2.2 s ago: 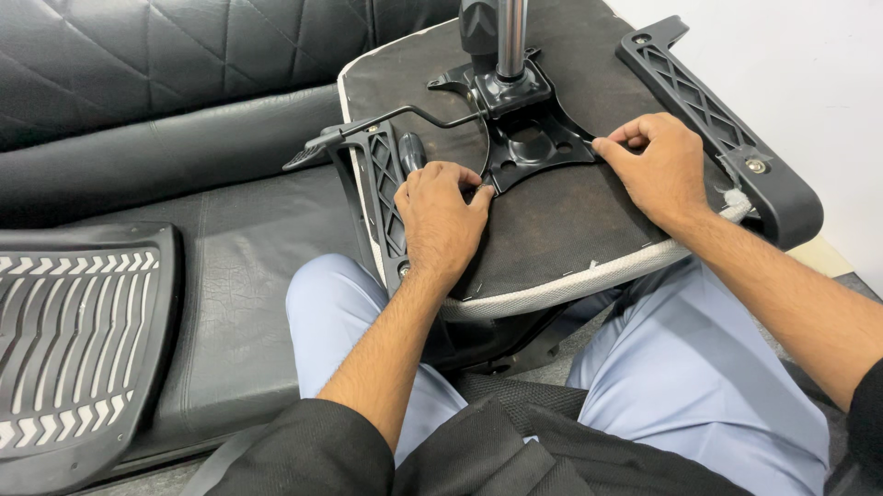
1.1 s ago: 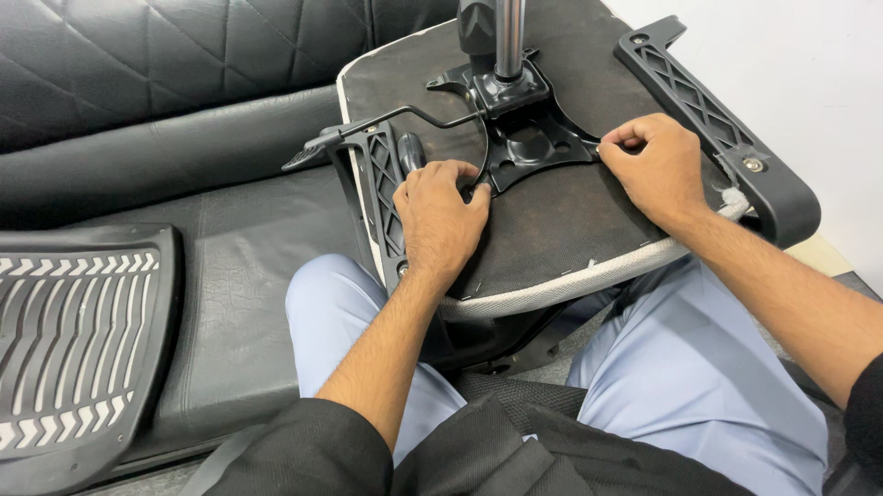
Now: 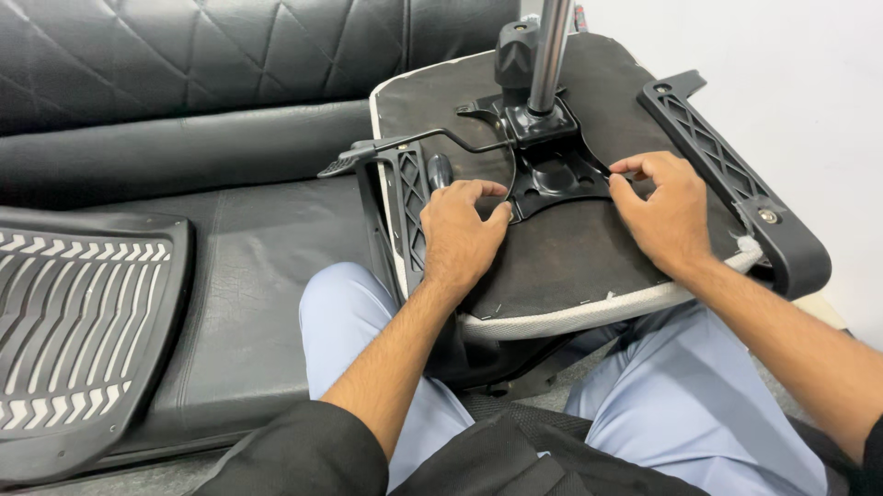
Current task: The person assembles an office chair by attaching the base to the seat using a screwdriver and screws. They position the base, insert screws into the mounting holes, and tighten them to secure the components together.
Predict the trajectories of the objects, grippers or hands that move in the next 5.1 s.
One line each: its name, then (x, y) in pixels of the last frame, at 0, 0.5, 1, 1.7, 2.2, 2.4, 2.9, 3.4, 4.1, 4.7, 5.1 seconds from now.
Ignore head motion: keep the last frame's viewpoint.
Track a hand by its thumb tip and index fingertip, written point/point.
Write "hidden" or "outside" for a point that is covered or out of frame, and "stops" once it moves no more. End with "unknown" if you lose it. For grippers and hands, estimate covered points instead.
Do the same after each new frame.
bunch of metal screws: hidden hidden hidden (332, 305) (332, 305) (342, 304) (364, 301) (315, 245) (425, 219) (500, 201) hidden
single metal screw: hidden hidden hidden hidden hidden hidden hidden hidden hidden (514, 202) (576, 179)
left hand: (506, 208)/(499, 194) (488, 245)/(458, 197) (477, 243)/(458, 193) (448, 230)/(441, 205) (348, 283)/(354, 263) (364, 300)/(371, 273) (378, 299)/(377, 293) (346, 245)/(344, 241) (431, 202)/(433, 196) (507, 179)/(515, 182) (513, 182)/(517, 171)
right hand: (612, 180)/(615, 172) (511, 223)/(508, 200) (511, 224)/(506, 198) (513, 223)/(507, 202) (492, 219)/(485, 200) (487, 213)/(478, 195) (473, 203)/(468, 191) (473, 197)/(469, 186) (487, 194)/(480, 179) (528, 201)/(516, 188) (587, 179)/(565, 175)

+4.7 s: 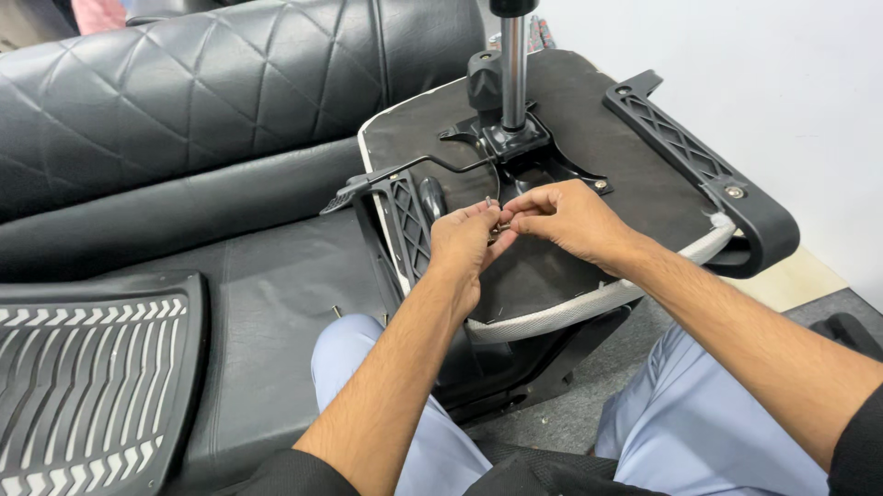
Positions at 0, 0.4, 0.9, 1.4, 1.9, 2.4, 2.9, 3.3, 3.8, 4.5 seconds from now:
single metal screw: (504, 225) (555, 198) (573, 199) (584, 196) (556, 162) (550, 179) (610, 172) stops
left hand: (495, 205)/(502, 207) (500, 207)/(502, 197) (459, 204)/(475, 204) (420, 216)/(438, 215) (426, 228)/(397, 236) (441, 236)/(377, 233) (489, 231)/(468, 216) (493, 227)/(478, 216) (496, 225)/(479, 228) (499, 223)/(478, 232)
right hand: (515, 223)/(503, 212) (565, 197)/(545, 195) (585, 196)/(577, 188) (586, 180)/(576, 187) (558, 155)/(555, 154) (554, 173)/(552, 173) (601, 176)/(600, 166) (598, 184)/(600, 167) stops

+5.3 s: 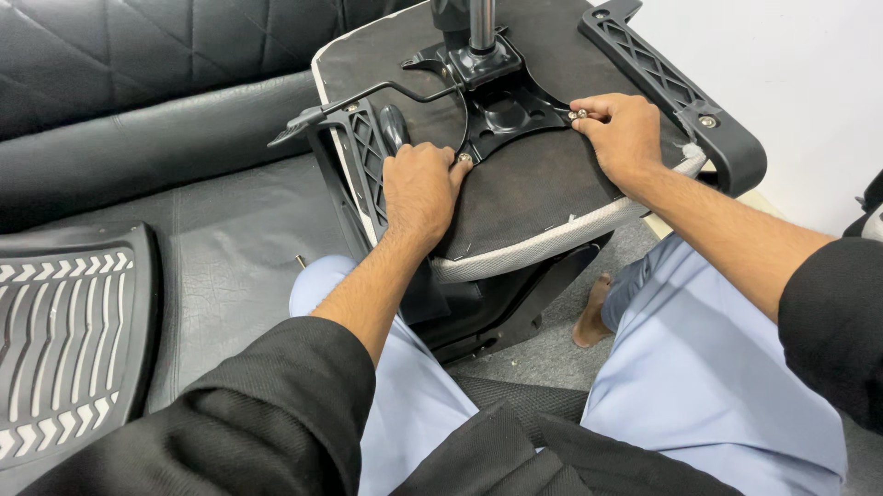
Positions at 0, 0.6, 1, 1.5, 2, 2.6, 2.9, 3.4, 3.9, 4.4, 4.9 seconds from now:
black-handled screwdriver: (393, 128) (393, 128) (393, 128) (406, 171) (402, 148) (461, 60) (469, 38) (466, 52) (467, 55) (466, 51) (460, 55)
single metal screw: (582, 114) (529, 134) hidden hidden hidden hidden hidden hidden hidden hidden hidden
left hand: (472, 164)/(450, 171) (462, 158)/(438, 138) (412, 163)/(428, 139) (422, 157)/(390, 149) (409, 129)/(379, 150) (461, 54)/(451, 55) (440, 110)/(443, 94) (461, 174)/(456, 166) (459, 171)/(456, 164) (459, 169)/(455, 163) (466, 165)/(458, 163)
right hand: (578, 123)/(576, 103) (522, 151)/(529, 126) (457, 180)/(455, 167) (462, 180)/(456, 169) (462, 183)/(457, 174) (468, 82)/(456, 64) (460, 65)/(453, 49) (458, 84)/(450, 66) (462, 88)/(453, 71) (460, 82)/(450, 65) (458, 87)/(454, 80)

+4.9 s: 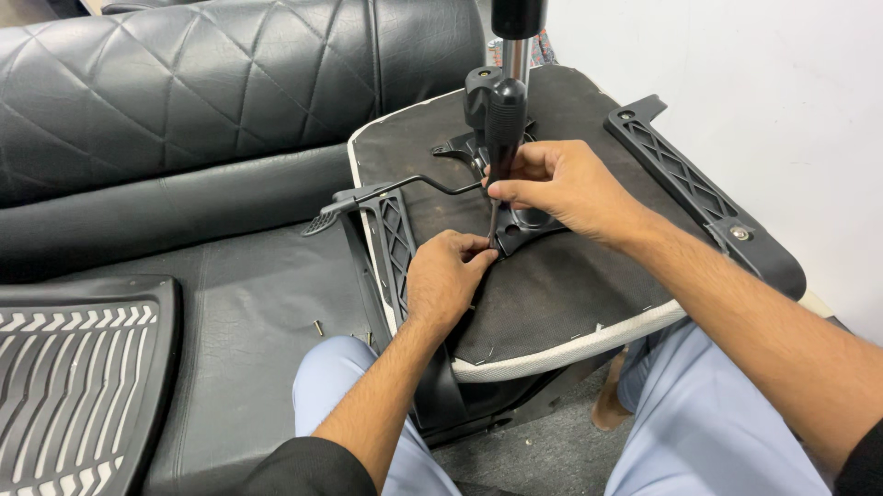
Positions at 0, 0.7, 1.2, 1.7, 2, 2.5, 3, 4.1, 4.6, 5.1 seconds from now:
black-handled screwdriver: (499, 164) (498, 171) (499, 167) (505, 166) (500, 166) (487, 177) (490, 174) (489, 168) (492, 169) (487, 174)
left hand: (497, 253)/(489, 247) (499, 251)/(495, 241) (499, 246)/(497, 239) (497, 244)/(499, 236) (499, 247)/(499, 237) (496, 246)/(499, 230) (497, 245)/(495, 226) (496, 231)/(498, 223) (497, 229)/(496, 217) (497, 240)/(496, 234)
right hand: (495, 191)/(491, 178) (483, 197)/(495, 180) (483, 192)/(496, 180) (487, 189)/(498, 171) (491, 190)/(496, 175) (489, 192)/(486, 176) (487, 192)/(474, 169) (489, 190)/(486, 176) (490, 189)/(482, 173) (487, 194)/(472, 178)

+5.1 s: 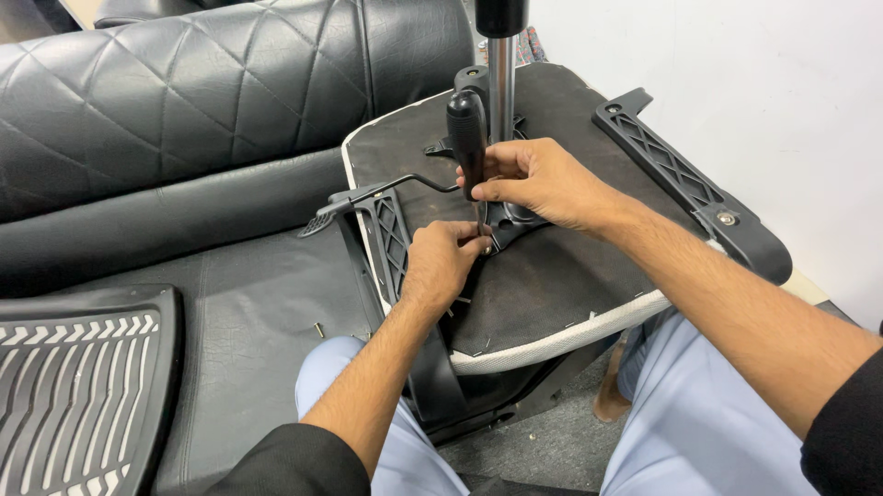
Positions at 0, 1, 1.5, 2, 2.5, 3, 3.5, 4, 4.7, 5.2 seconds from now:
right hand: (476, 192)/(461, 177) (469, 190)/(468, 176) (473, 189)/(456, 166) (474, 190)/(480, 177) (479, 196)/(457, 176) (474, 195)/(474, 182) (482, 197)/(466, 180) (474, 198)/(469, 182) (476, 198)/(461, 184) (478, 199)/(461, 178)

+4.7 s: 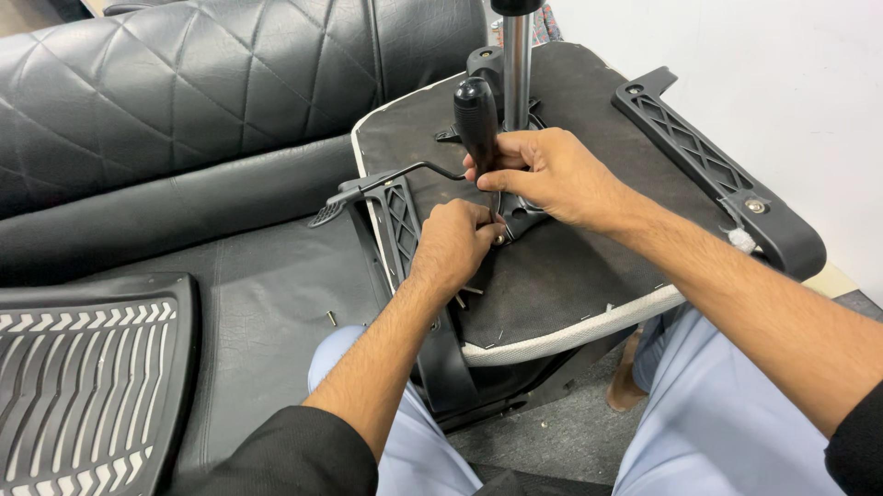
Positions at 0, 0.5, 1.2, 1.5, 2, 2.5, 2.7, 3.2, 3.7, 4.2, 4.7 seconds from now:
black-handled screwdriver: (486, 160) (489, 159) (529, 124) (562, 192) (605, 223) (588, 231) (568, 238) (591, 185) (596, 125) stops
office chair seat with armrests and base mechanism: (538, 197) (538, 197) (538, 197) (538, 197) (539, 202) (530, 204) (520, 203) (515, 203) stops
left hand: (502, 230)/(500, 228) (499, 231)/(499, 229) (439, 231)/(439, 212) (464, 254)/(450, 230) (557, 369)/(572, 267) (510, 365)/(554, 277) (486, 365)/(533, 282) (527, 326)/(520, 266) (571, 213)/(569, 201) (577, 211)/(575, 205) (580, 208)/(578, 204)
right hand: (485, 181)/(470, 167) (487, 182)/(470, 161) (525, 138)/(514, 133) (560, 180)/(555, 195) (603, 210)/(598, 227) (586, 220)/(583, 237) (566, 226)/(565, 245) (588, 184)/(576, 183) (595, 131)/(583, 117) (588, 140)/(574, 122) (584, 138)/(577, 121)

